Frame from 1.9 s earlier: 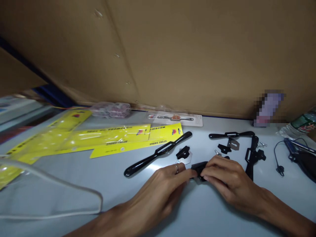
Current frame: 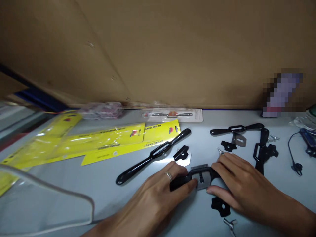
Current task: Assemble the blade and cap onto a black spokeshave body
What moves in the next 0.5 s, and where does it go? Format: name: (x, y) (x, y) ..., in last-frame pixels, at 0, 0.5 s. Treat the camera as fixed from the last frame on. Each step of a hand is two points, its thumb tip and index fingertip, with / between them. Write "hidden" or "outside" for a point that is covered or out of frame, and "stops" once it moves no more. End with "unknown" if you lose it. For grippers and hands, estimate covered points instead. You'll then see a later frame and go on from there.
left hand: (179, 186)/(199, 182) (185, 187)/(195, 191)
right hand: (206, 186)/(211, 172) (218, 191)/(205, 194)

